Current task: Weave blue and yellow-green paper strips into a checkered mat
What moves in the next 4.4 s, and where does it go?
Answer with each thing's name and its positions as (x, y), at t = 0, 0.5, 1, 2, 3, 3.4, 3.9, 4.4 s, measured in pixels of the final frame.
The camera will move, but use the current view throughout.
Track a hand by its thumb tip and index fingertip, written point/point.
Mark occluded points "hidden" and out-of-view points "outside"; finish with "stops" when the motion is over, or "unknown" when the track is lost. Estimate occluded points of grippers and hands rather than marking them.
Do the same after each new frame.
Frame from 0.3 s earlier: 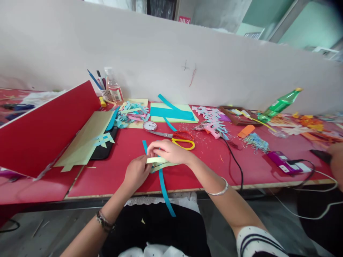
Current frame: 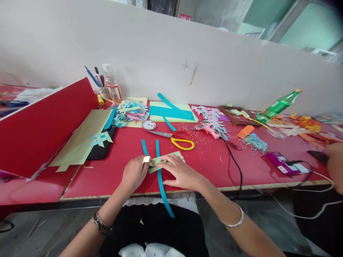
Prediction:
blue paper strip: (161, 181) (157, 176) (158, 160) (156, 153) stops
left hand: (149, 158)/(151, 162) (150, 158)/(151, 163) (149, 159)/(151, 164) (152, 168)/(152, 159) (155, 168)/(153, 160) (155, 168)/(153, 160) (149, 164)/(152, 159) (149, 164)/(152, 159)
right hand: (164, 182)/(157, 169) (159, 169)/(156, 169) (159, 163)/(161, 165) (159, 171)/(155, 160) (152, 147)/(151, 137) (153, 143)/(156, 141) (151, 143)/(151, 136) (150, 144)/(150, 138)

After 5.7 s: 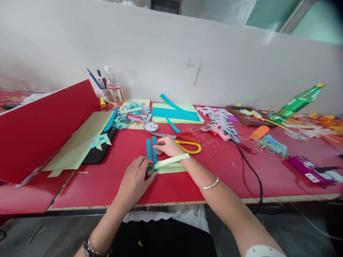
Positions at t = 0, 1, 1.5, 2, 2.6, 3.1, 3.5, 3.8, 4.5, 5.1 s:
woven mat of yellow-green and blue paper strips: (162, 167) (161, 168) (162, 168) (161, 168) (155, 170) (155, 169) (156, 168) (158, 169) stops
left hand: (155, 171)/(153, 166) (155, 173)/(151, 173) (154, 172)/(152, 171) (154, 172)/(153, 168) (150, 178)/(153, 167) (148, 174)/(152, 168) (151, 174)/(154, 167) (149, 173)/(153, 166) (147, 177)/(152, 171) (149, 174)/(144, 168)
right hand: (151, 147)/(157, 149) (153, 147)/(152, 140) (156, 146)/(151, 143) (157, 141)/(151, 144) (155, 184)/(151, 166) (154, 175)/(152, 169) (156, 174)/(152, 166) (155, 175)/(152, 164) (160, 175)/(157, 167) (167, 174)/(164, 168)

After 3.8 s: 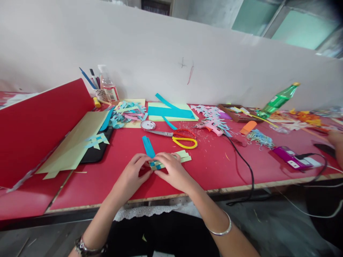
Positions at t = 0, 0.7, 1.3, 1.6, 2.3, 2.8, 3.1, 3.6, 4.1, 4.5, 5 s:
left hand: (149, 169)/(153, 162) (148, 173)/(152, 167) (149, 170)/(143, 165) (152, 171)/(147, 167) (155, 173)/(157, 162) (156, 172)/(156, 165) (161, 175)/(156, 168) (160, 174)/(156, 167) (161, 175)/(155, 167) (163, 171)/(156, 167) (158, 161)/(153, 168)
right hand: (156, 170)/(152, 160) (160, 170)/(157, 162) (166, 169)/(163, 163) (166, 169)/(164, 163) (167, 170)/(163, 160) (170, 174)/(166, 170) (169, 174)/(168, 167) (170, 172)/(167, 168) (167, 169)/(166, 163) (173, 159)/(169, 161) (174, 174)/(170, 164)

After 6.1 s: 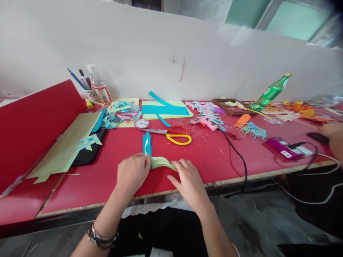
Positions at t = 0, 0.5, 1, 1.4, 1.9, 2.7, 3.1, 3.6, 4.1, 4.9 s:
woven mat of yellow-green and blue paper strips: (158, 162) (156, 161) (151, 161) (156, 160) (156, 162) (156, 160) (156, 161) (155, 156) stops
left hand: (148, 157)/(143, 167) (148, 157)/(142, 168) (157, 163)/(148, 166) (151, 157)/(145, 165) stops
right hand: (170, 174)/(170, 163) (171, 160)/(163, 155) (152, 154)/(144, 154) (168, 160)/(165, 151) (172, 158)/(164, 155) (170, 164)/(167, 164) (168, 165)/(165, 166) (162, 144)/(159, 147) (155, 146)/(151, 148) (157, 158)/(152, 153)

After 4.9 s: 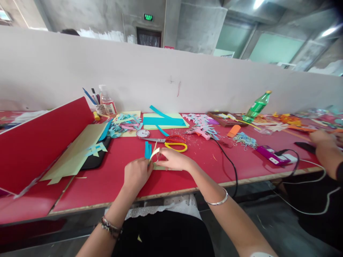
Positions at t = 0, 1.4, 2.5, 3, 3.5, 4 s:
blue paper strip: (162, 131) (162, 131) (164, 129) (158, 131) (157, 130) (168, 142)
right hand: (157, 163)/(152, 158) (154, 156)/(151, 156) (165, 133)/(166, 132) (159, 136)/(160, 130) (159, 132)/(158, 129) (164, 147)/(162, 147)

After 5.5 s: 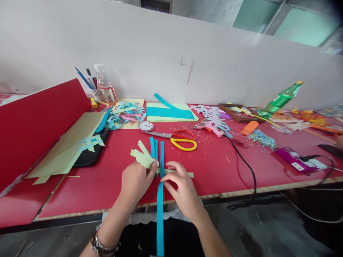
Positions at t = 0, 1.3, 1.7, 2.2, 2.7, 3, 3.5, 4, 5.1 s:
woven mat of yellow-green and blue paper strips: (155, 167) (162, 167) (165, 170) (166, 167) (164, 165) (162, 166) (161, 167) (161, 168) (163, 166)
left hand: (154, 163)/(147, 169) (158, 173)/(153, 171) (152, 187)/(157, 173) (153, 194)/(160, 174) (153, 198)/(162, 179) (153, 200)/(161, 179) (152, 199)/(162, 178) (152, 200)/(161, 178) (149, 198)/(157, 169)
right hand: (167, 180)/(161, 183) (165, 182)/(156, 180) (165, 183)/(157, 179) (169, 182)/(159, 177) (189, 160)/(182, 158) (170, 153)/(162, 150) (168, 158)/(167, 162) (162, 160)/(159, 146) (158, 155)/(154, 141)

